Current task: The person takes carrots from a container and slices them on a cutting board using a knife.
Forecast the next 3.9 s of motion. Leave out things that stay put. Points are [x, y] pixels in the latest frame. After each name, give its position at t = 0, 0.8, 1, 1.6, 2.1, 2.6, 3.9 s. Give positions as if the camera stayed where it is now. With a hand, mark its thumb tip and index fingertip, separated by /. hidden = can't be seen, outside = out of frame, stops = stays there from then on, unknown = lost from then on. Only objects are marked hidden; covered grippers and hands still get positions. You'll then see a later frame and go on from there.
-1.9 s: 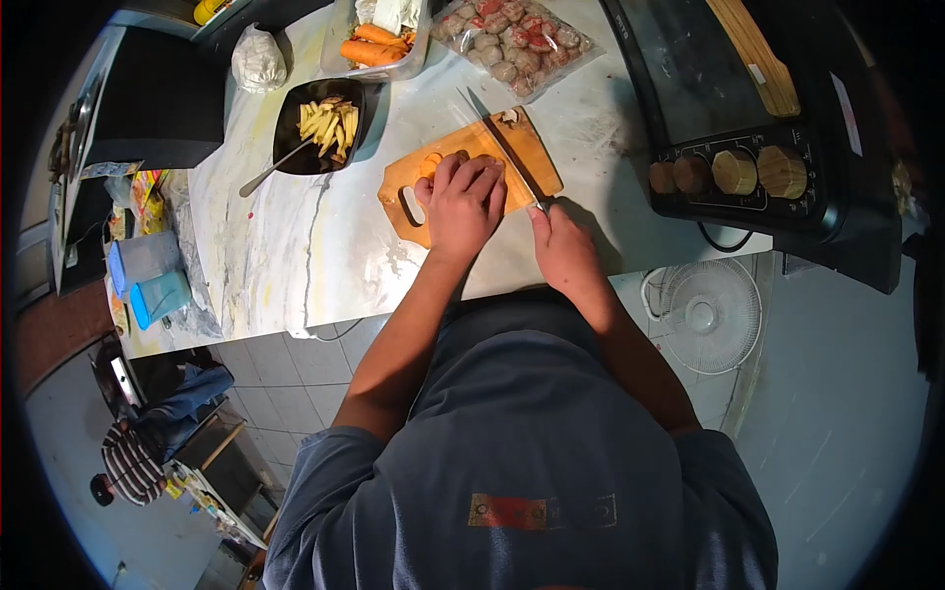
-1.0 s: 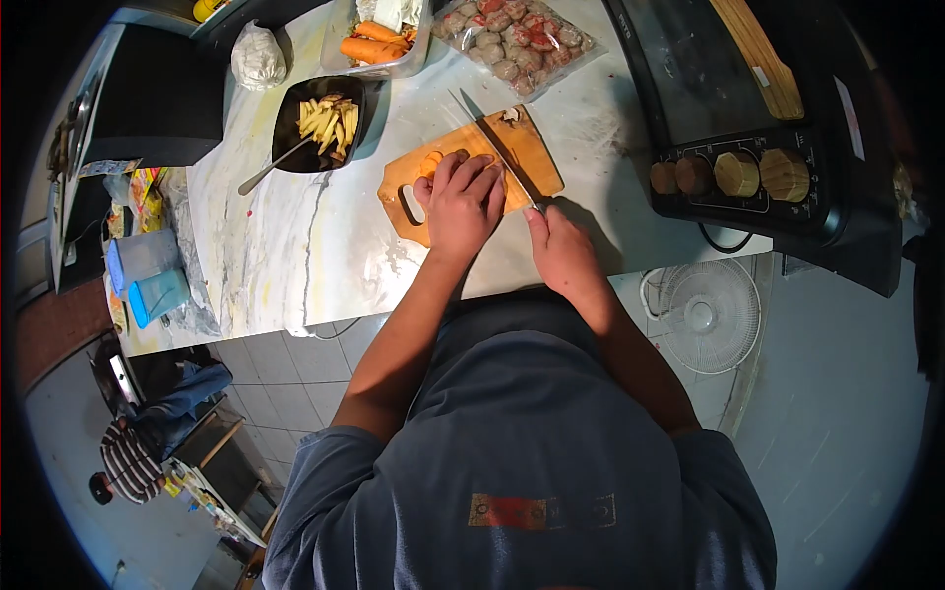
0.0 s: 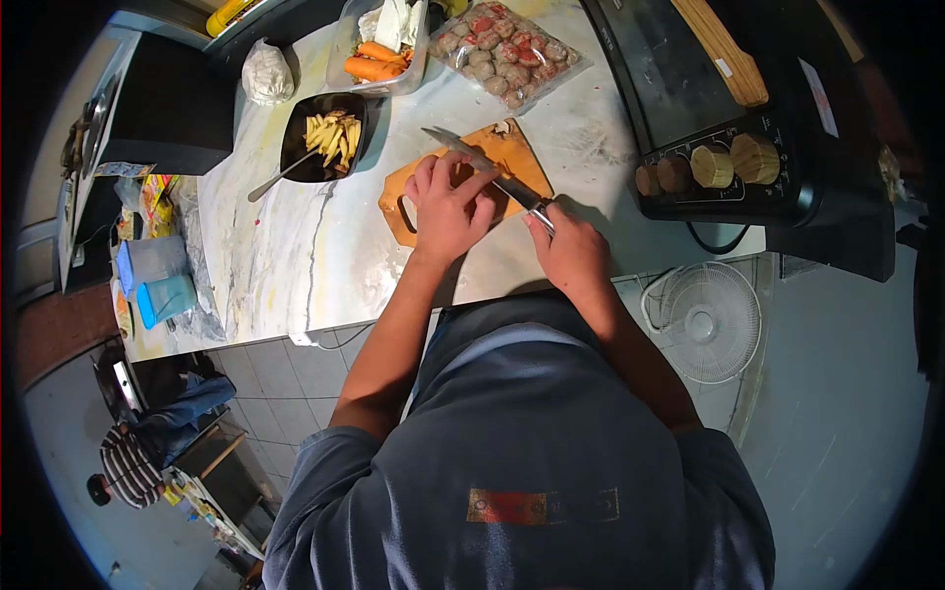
kitchen knife: [502, 180] [511, 176] [521, 169] [539, 173] [537, 169] [540, 170] [498, 177]
carrot slice cut into strips: [492, 174] [491, 170] [490, 169] [498, 160] [468, 137] [389, 55] hidden
left hand: [481, 192]/[488, 173] [473, 182]/[480, 161] [479, 180]/[491, 160] [490, 171]/[493, 160] [462, 144]/[455, 136] [388, 43]/[380, 42] [479, 186]/[470, 174]
right hand: [529, 215]/[547, 221] [536, 213]/[548, 222] [538, 211]/[550, 221] [559, 214]/[571, 226] [556, 211]/[566, 222] [560, 214]/[570, 223] [528, 216]/[541, 227]

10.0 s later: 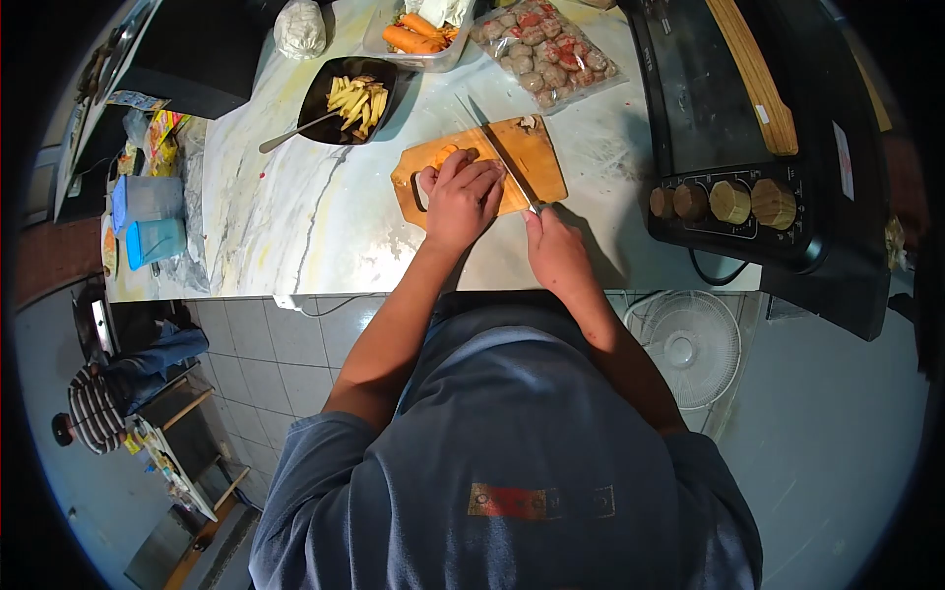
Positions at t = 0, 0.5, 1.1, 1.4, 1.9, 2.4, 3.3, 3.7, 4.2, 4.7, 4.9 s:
left hand: [498, 179]/[499, 168] [499, 177]/[500, 168] [499, 177]/[499, 166] [499, 177]/[500, 167] [500, 177]/[501, 167] [499, 178]/[499, 167] [485, 179]/[499, 144] [496, 177]/[494, 154] [497, 174]/[497, 160] [499, 185]/[519, 163] [484, 166]/[497, 143]
right hand: [526, 211]/[538, 219] [527, 208]/[538, 219] [532, 211]/[543, 223] [528, 211]/[539, 222] [527, 207]/[538, 216] [525, 208]/[535, 221] [522, 205]/[535, 216] [532, 216]/[543, 225] [542, 212]/[554, 225] stops

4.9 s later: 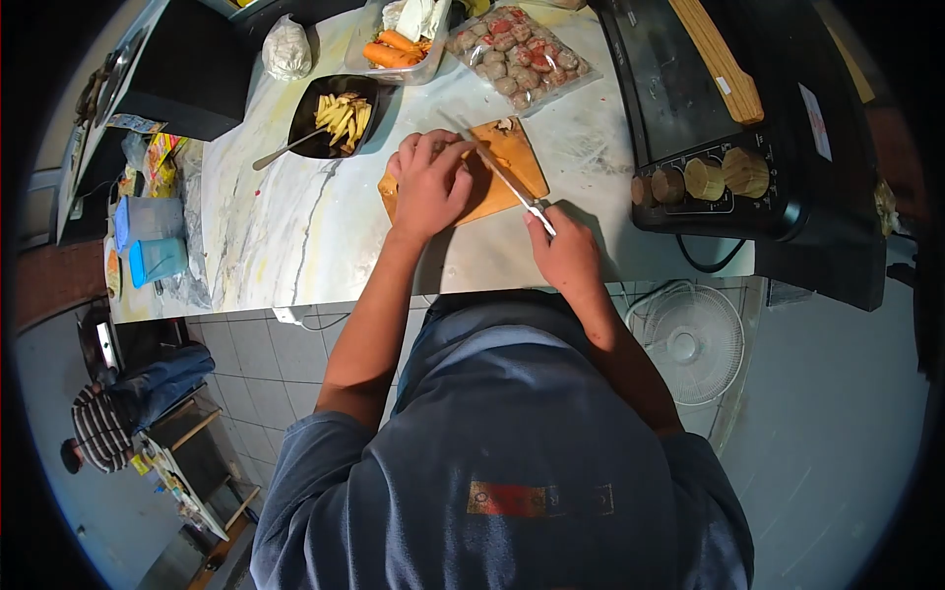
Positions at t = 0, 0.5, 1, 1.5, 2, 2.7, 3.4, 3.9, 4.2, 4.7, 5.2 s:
kitchen knife: [505, 177] [516, 171] [533, 168] [531, 161] [530, 167] [501, 168] [514, 167] [497, 171] [497, 170] [494, 169] [500, 176]
carrot slice cut into strips: [482, 166] [479, 164] [491, 153] [463, 126] [402, 44] hidden hidden hidden hidden hidden hidden
left hand: [463, 169]/[474, 146] [471, 169]/[480, 153] [483, 164]/[493, 151] [458, 135]/[454, 127] [400, 31]/[399, 21] [419, 158]/[417, 141] [467, 173]/[454, 155] [477, 178]/[471, 166] [475, 175]/[469, 163] [457, 164]/[472, 135] [481, 182]/[471, 156]
right hand: [528, 214]/[540, 218] [529, 210]/[538, 218] [549, 208]/[558, 221] [545, 202]/[555, 217] [547, 209]/[559, 225] [524, 206]/[537, 221] [535, 207]/[546, 220] [523, 211]/[532, 226] [518, 213]/[529, 226] [516, 213]/[526, 226] [518, 220]/[530, 232]

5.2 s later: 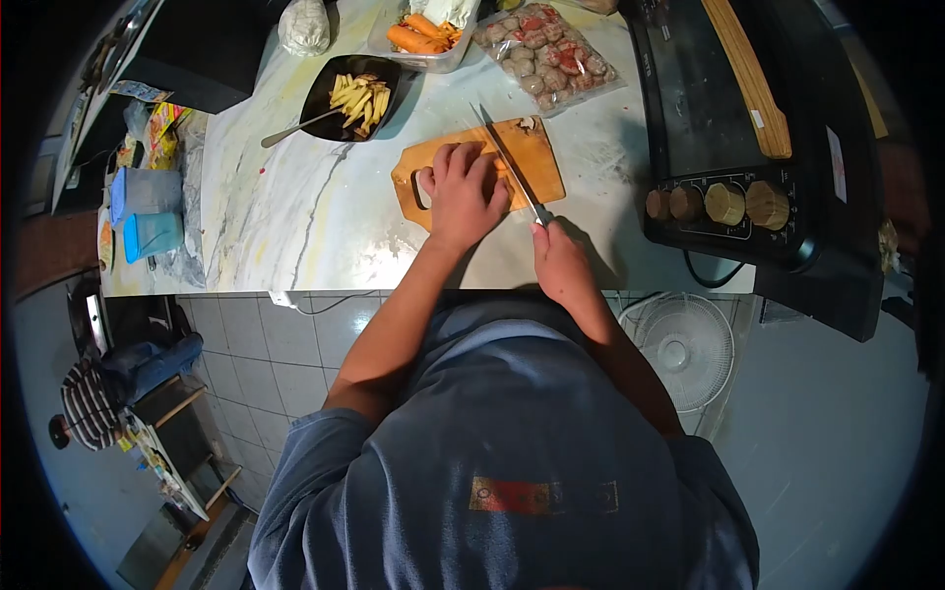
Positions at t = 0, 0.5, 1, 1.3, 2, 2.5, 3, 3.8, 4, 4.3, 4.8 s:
kitchen knife: [518, 176] [542, 169] [536, 176] [529, 167] [524, 166] [527, 168] [526, 166] [529, 171] [522, 166] [527, 174] [533, 169]
left hand: [499, 180]/[492, 153] [506, 169]/[503, 148] [507, 174]/[502, 165] [506, 171]/[506, 156] [510, 177]/[513, 166] [510, 178]/[513, 166] [510, 177]/[513, 165] [508, 176]/[511, 164] [508, 174]/[511, 162] [504, 179]/[520, 157] [498, 175]/[508, 159]
right hand: [533, 222]/[542, 234] [554, 220]/[562, 238] [547, 223]/[554, 240] [543, 213]/[550, 228] [539, 215]/[546, 226] [534, 215]/[543, 230] [533, 214]/[540, 229] [537, 217]/[546, 232] [535, 210]/[548, 222] [540, 217]/[555, 226] [540, 211]/[549, 230]

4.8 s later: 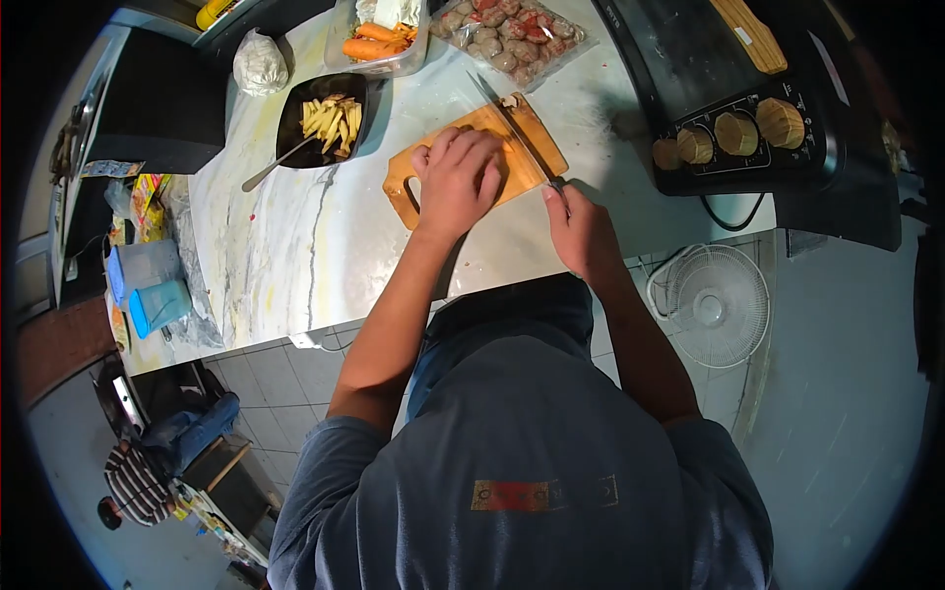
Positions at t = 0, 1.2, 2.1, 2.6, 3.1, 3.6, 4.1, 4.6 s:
right hand: [546, 188]/[560, 206] [534, 192]/[547, 207] [533, 185]/[544, 200] [541, 187]/[559, 193] [538, 185]/[555, 201] [529, 187]/[542, 202] stops

